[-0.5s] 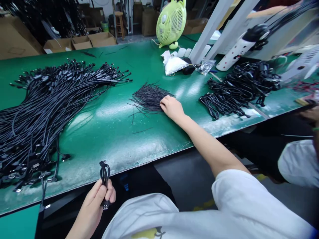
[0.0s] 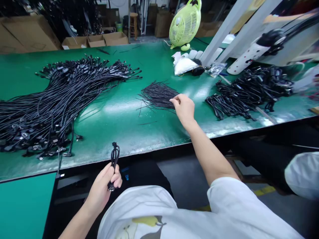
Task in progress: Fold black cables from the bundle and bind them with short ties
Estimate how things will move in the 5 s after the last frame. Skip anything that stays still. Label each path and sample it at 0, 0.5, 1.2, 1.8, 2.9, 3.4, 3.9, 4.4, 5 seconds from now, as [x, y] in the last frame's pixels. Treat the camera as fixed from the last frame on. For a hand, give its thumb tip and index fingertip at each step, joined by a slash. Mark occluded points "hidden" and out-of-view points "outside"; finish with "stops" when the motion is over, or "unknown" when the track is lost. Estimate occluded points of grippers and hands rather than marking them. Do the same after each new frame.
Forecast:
folded black cable: [114, 165] [120, 155] [121, 170] [109, 159] [100, 179] [105, 165] [95, 170] [98, 175] [127, 166]
short black twist tie: [173, 99] [119, 162] [115, 160] [110, 158] [101, 178] [105, 165] [95, 169] [99, 175] hidden
left hand: [115, 164]/[118, 173] [116, 162]/[121, 155] [122, 185]/[125, 169] [106, 183]/[127, 184] [103, 174]/[106, 171] [101, 165]/[110, 165] [92, 165]/[100, 171] [95, 166]/[102, 172] [129, 177]/[127, 185]
right hand: [170, 100]/[171, 102] [122, 167]/[119, 167] [121, 172]/[126, 172] [114, 157]/[118, 161] [114, 200]/[117, 178] [114, 180]/[113, 175] [106, 189]/[104, 179] [105, 191]/[107, 192] [124, 166]/[121, 157]

